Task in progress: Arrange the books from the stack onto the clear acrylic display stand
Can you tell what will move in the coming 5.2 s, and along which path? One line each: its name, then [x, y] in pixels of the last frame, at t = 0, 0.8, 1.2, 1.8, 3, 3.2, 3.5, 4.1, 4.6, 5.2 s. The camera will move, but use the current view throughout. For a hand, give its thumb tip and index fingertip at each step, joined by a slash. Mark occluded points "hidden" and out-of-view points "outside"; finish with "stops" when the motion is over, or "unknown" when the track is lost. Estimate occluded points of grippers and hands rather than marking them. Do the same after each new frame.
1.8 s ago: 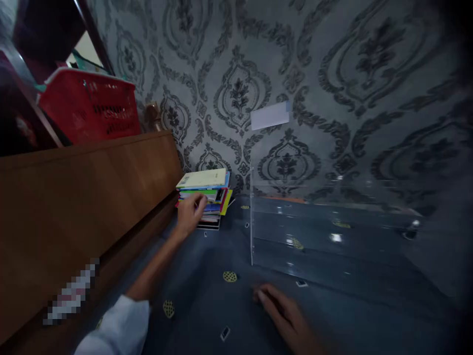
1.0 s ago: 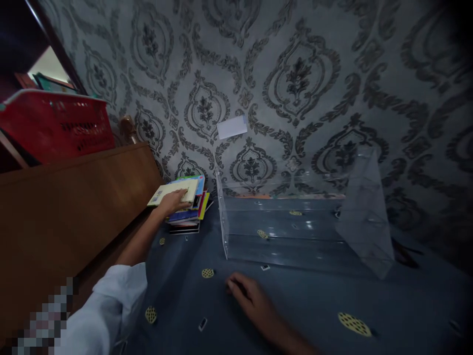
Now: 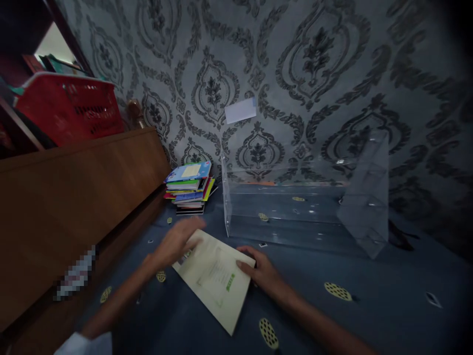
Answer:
cream and green paperback book: [214, 276] [225, 281] [226, 281] [227, 282] [229, 283] [229, 287] [233, 292] [327, 354] outside [337, 340]
left hand: [202, 242]/[207, 225] [198, 190]/[194, 178] [201, 198]/[202, 190] [196, 194]/[192, 189] [208, 193]/[199, 185] [209, 193]/[199, 185] [208, 220]/[205, 209] [265, 302]/[258, 271] [293, 284]/[291, 263] [280, 277]/[286, 265]
right hand: [233, 261]/[234, 255] [251, 271]/[245, 265] [251, 271]/[243, 263] [251, 272]/[244, 264] [252, 273]/[244, 265] [252, 273]/[245, 267] [257, 278]/[251, 269] outside [374, 327]/[367, 320] [347, 289]/[332, 281]

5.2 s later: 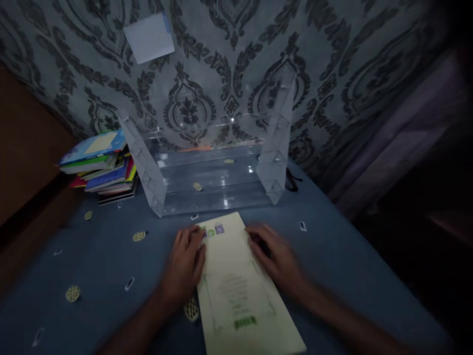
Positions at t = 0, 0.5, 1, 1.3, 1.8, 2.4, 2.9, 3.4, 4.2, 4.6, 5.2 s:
left hand: [201, 244]/[208, 230] [202, 245]/[209, 231] [204, 238]/[211, 225] [212, 235]/[219, 222] [237, 228]/[250, 216] [247, 257]/[263, 247] outside [249, 307]/[271, 294] [195, 233]/[200, 219] [187, 232]/[200, 220] [192, 232]/[201, 220]
right hand: [250, 236]/[241, 233] [250, 240]/[240, 239] [252, 240]/[242, 239] [256, 236]/[245, 234] [258, 229]/[247, 226] [258, 228]/[247, 218] [255, 231]/[246, 224] [252, 239]/[240, 229] [238, 246]/[227, 229] [202, 263]/[188, 251] outside/[181, 349]

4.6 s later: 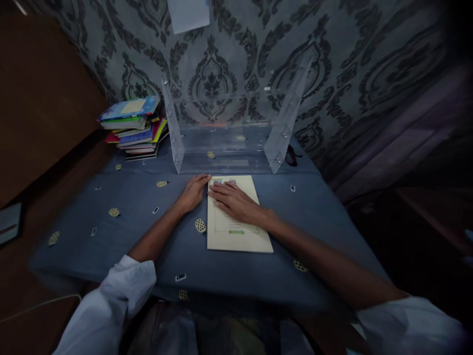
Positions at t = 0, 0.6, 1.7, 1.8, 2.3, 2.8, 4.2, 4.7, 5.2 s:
left hand: [202, 185]/[213, 178] [207, 185]/[214, 179] [212, 188]/[215, 179] [215, 189]/[219, 180] [246, 240]/[251, 207] [249, 256]/[261, 218] [249, 245]/[265, 213] [254, 201]/[269, 182] [257, 200]/[272, 180]
right hand: [214, 203]/[203, 195] [213, 254]/[197, 242] [237, 191]/[234, 177] [237, 191]/[234, 177] [240, 190]/[235, 177] [243, 193]/[240, 180] [260, 241]/[254, 214] [250, 239]/[243, 228] [253, 239]/[244, 228]

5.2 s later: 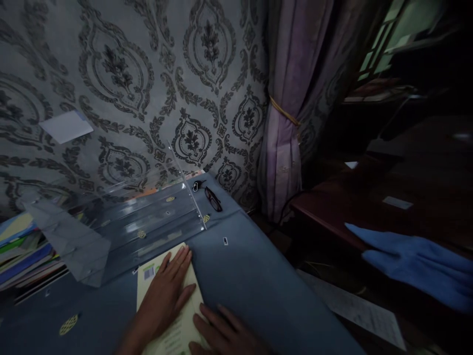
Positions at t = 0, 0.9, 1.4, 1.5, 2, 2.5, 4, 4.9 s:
left hand: [191, 282]/[193, 253] outside/[218, 317] outside/[217, 334] outside/[218, 340] outside outside [171, 277]/[179, 258] [176, 272]/[188, 255]
right hand: outside/[186, 344] outside outside outside outside [157, 301]/[149, 279] [178, 273]/[173, 254] [185, 294]/[175, 272]

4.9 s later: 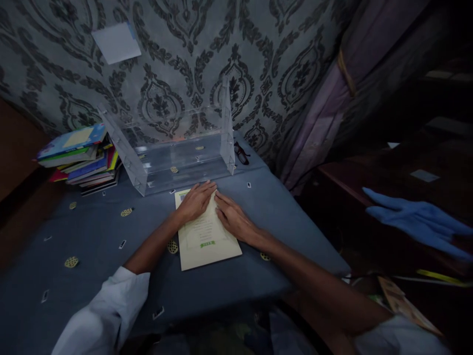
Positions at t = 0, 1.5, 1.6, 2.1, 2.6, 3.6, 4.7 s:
cream and green paperback book: [206, 226] [206, 226] [206, 226] [206, 226] [206, 226] [213, 273] [207, 204]
left hand: [209, 196]/[218, 188] [221, 245]/[237, 235] [222, 252]/[240, 240] [214, 280]/[234, 257] [187, 290]/[198, 265] [181, 330]/[200, 306] [185, 224]/[179, 204]
right hand: [216, 209]/[209, 196] [238, 269]/[225, 245] [242, 277]/[228, 251] [245, 282]/[230, 257] [245, 281]/[231, 258] [258, 323]/[234, 309] [232, 213]/[227, 217]

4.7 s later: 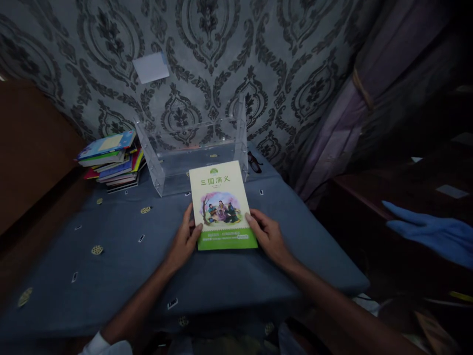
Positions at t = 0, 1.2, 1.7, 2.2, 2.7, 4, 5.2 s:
cream and green paperback book: [222, 206] [224, 224] stops
left hand: [202, 223]/[195, 204] [201, 210]/[199, 199] [205, 205]/[205, 195] [216, 202]/[218, 192] [225, 199]/[236, 189] [229, 210]/[242, 202] [243, 263]/[262, 251]
right hand: [246, 215]/[240, 219] [234, 222]/[229, 210] [231, 217]/[227, 205] [230, 214]/[225, 203] [231, 214]/[226, 203] [237, 223]/[231, 210] [263, 288]/[250, 262]

